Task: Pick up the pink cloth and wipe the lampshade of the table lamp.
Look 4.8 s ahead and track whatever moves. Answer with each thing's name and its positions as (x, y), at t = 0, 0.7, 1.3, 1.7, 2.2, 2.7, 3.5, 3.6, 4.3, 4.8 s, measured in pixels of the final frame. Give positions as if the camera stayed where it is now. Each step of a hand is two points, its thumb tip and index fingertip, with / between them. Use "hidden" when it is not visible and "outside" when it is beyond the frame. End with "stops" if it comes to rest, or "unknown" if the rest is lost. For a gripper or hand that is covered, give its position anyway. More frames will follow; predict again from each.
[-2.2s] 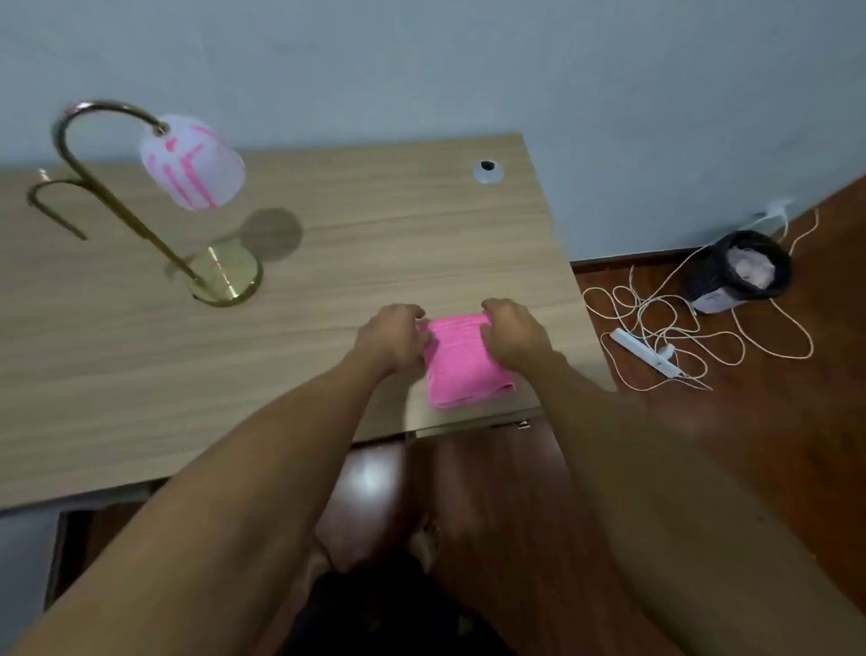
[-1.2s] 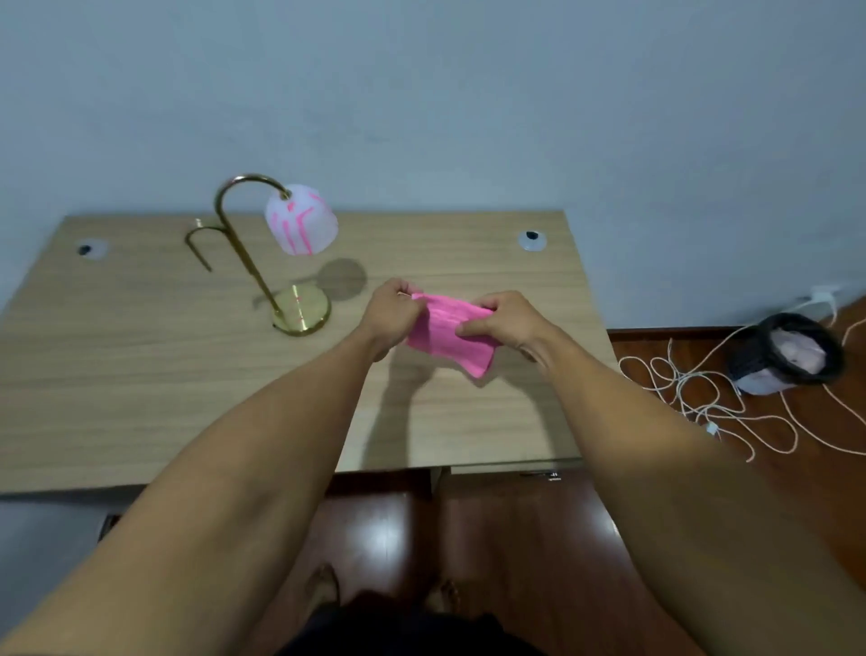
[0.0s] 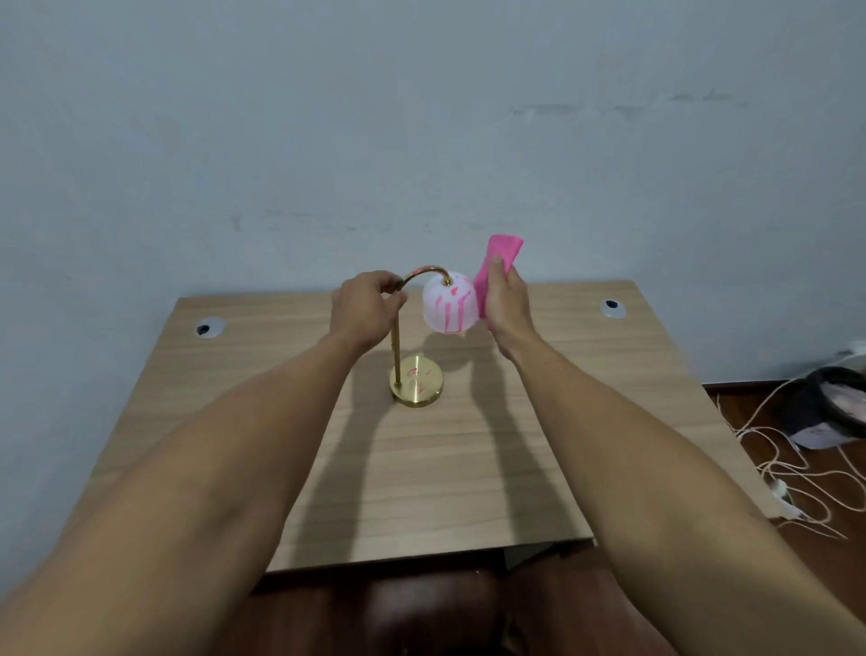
pink cloth: (495, 268) (469, 275) (461, 274) (473, 275) (462, 292) (463, 279) (488, 295) (468, 294) (459, 342) (476, 292)
left hand: (403, 291)/(400, 282) (400, 289)/(397, 300) stops
right hand: (494, 258)/(479, 279) (467, 279)/(454, 278) (461, 271)/(447, 270) (470, 278)/(461, 274) (443, 314)/(463, 283) (461, 286)/(464, 267) (469, 306)/(462, 310) (443, 303)/(460, 285) (440, 370)/(449, 338) (462, 302)/(465, 289)

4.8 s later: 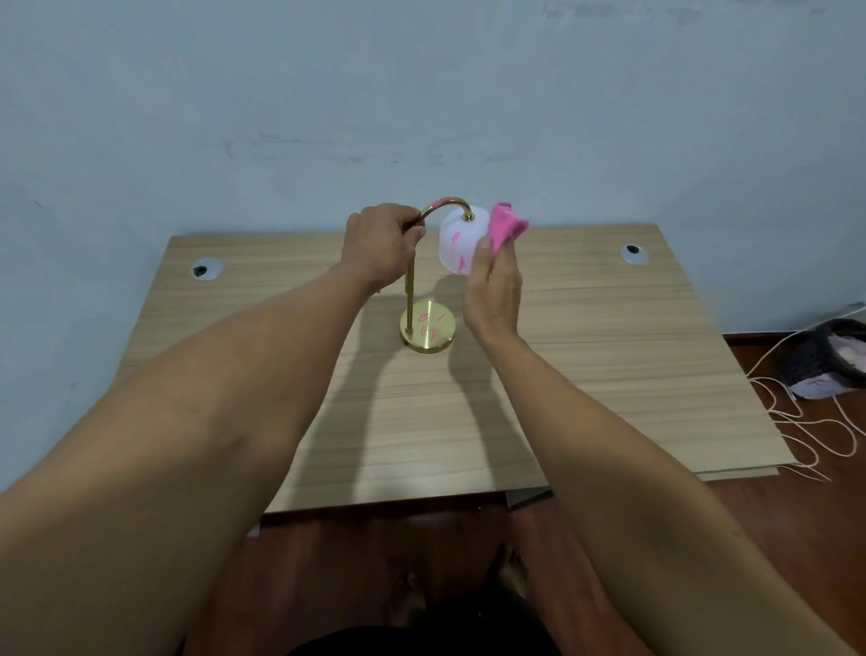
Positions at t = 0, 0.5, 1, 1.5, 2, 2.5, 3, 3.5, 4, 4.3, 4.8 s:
pink cloth: (505, 229) (471, 312) (482, 235) (477, 253) (507, 312) (489, 236) (481, 317) (498, 238) (513, 239) (525, 233) (523, 227)
right hand: (488, 239)/(489, 226) (475, 314)/(467, 320) (454, 253)/(474, 218) (458, 296)/(441, 259) (514, 290)/(516, 286) (469, 249)/(491, 220) (498, 299)/(482, 308) (486, 242)/(495, 232) (489, 222)/(489, 219) (515, 239)/(497, 246) (516, 230)/(496, 237)

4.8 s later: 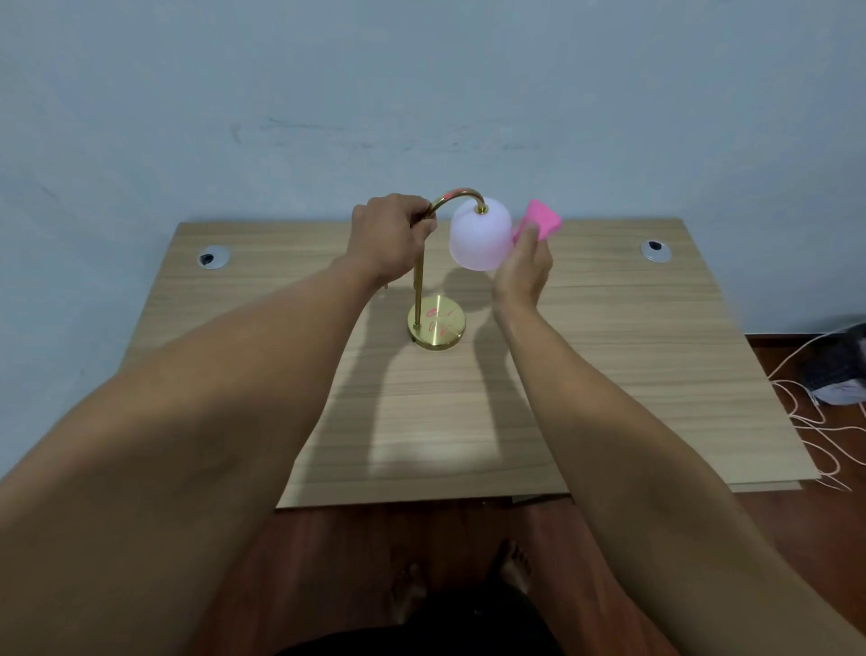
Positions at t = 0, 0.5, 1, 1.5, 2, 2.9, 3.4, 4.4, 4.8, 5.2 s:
pink cloth: (539, 223) (494, 253) (538, 256) (510, 292) (519, 223) (489, 267) (553, 283) (491, 209) (529, 250) (503, 260)
right hand: (531, 226)/(509, 232) (467, 295)/(473, 255) (552, 248)/(525, 255) (540, 278)/(517, 279) (493, 238)/(499, 226) (475, 313)/(464, 286) (584, 263)/(567, 267) (467, 237)/(466, 217) (558, 219)/(543, 232) (515, 243)/(493, 255)

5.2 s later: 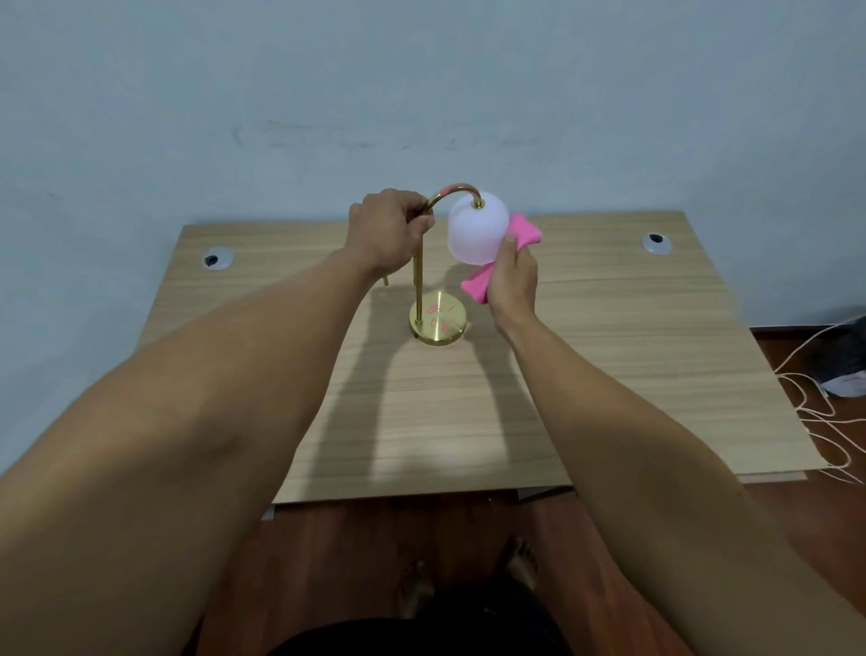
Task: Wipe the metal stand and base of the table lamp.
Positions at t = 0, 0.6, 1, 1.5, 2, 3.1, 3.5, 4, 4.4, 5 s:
pink cloth: (502, 254) (502, 268) (462, 192) (468, 196) (466, 194) (453, 199) (459, 196) (461, 258) (458, 203) (460, 244)
left hand: (425, 215)/(427, 224) (427, 216)/(427, 226) (422, 229)/(422, 223) (425, 230)/(426, 220) (427, 231)/(426, 222) (398, 264)/(396, 263) stops
right hand: (513, 237)/(492, 249) (544, 248)/(516, 254) (428, 198)/(438, 166) (439, 219)/(446, 176) (461, 191)/(459, 181) (449, 194)/(460, 182) (447, 201)/(464, 169) (464, 257)/(451, 259) (465, 175)/(451, 184) (500, 221)/(478, 236)

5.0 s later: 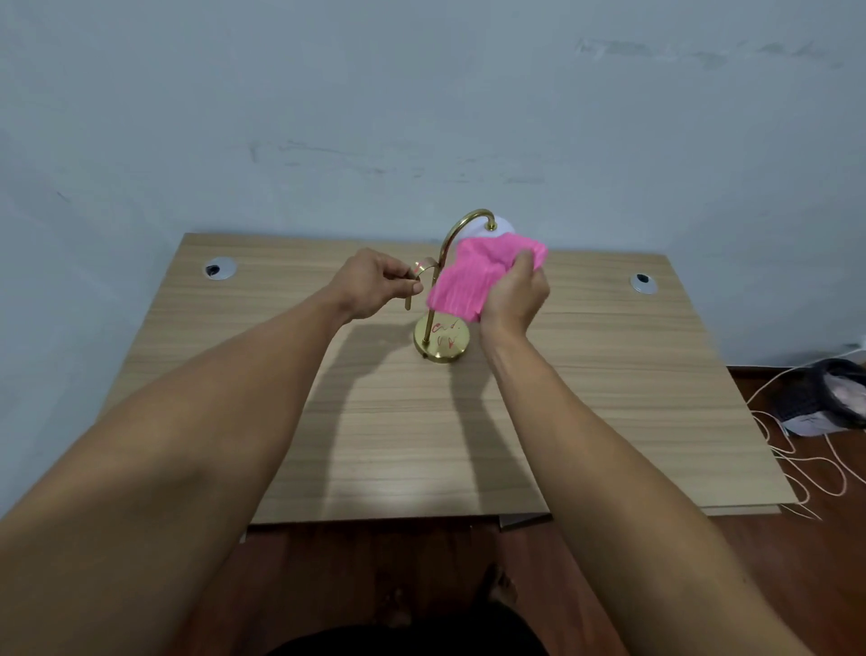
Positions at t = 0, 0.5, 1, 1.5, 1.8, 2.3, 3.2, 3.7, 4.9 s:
pink cloth: (479, 273) (484, 268) (429, 266) (453, 288) (437, 268) (457, 314) (450, 258) (480, 369) (463, 314)
left hand: (418, 291)/(416, 286) (418, 298)/(412, 293) (399, 317)/(409, 308) (411, 307)/(411, 299) (405, 310)/(416, 300) (410, 309)/(411, 301) (408, 310)/(415, 300) (413, 326)/(403, 306) (455, 345)/(425, 319)
right hand: (518, 254)/(497, 267) (509, 253)/(485, 263) (422, 301)/(409, 267) (473, 291)/(459, 265) (450, 309)/(417, 269) (474, 326)/(462, 291) (441, 287)/(426, 259) (498, 351)/(484, 338) (449, 339)/(436, 322)

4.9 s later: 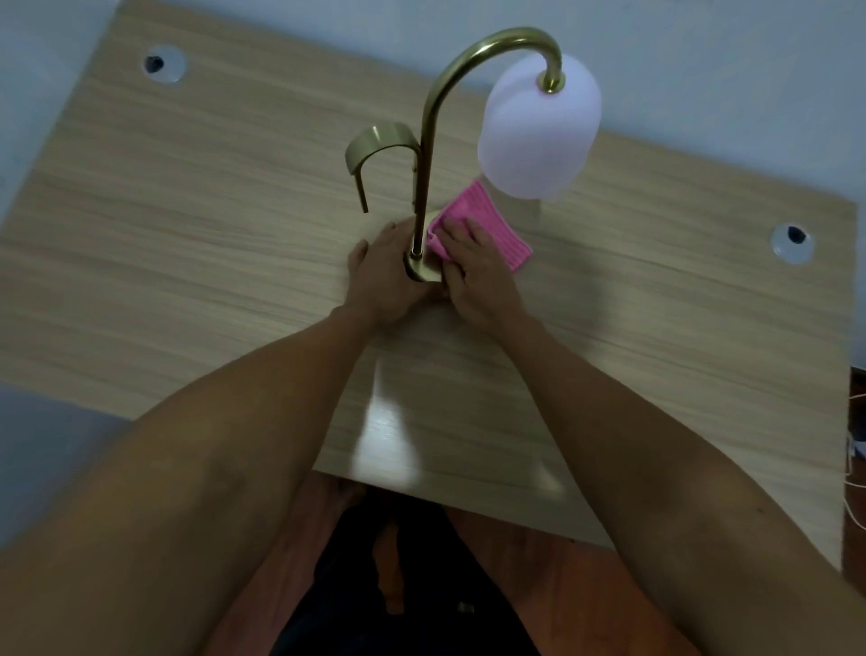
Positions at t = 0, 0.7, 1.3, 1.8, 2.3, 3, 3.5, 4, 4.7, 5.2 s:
pink cloth: (480, 227) (482, 226) (482, 240) (483, 236) (462, 244) (467, 245) (475, 236) (469, 213) (498, 305) (488, 260)
left hand: (449, 273)/(423, 219) (450, 289)/(422, 221) (449, 289)/(419, 221) (450, 289)/(419, 218) (452, 283)/(422, 214) (451, 289)/(420, 218) (451, 293)/(417, 221) (451, 293)/(417, 222) (441, 300)/(427, 230) (420, 286)/(421, 235)
right hand: (448, 260)/(438, 228) (459, 250)/(449, 216) (479, 279)/(455, 248) (483, 268)/(458, 244) (461, 290)/(437, 267) (476, 289)/(453, 264) (477, 273)/(455, 253) (464, 245)/(440, 248) (507, 275)/(491, 261) (480, 297)/(461, 271)

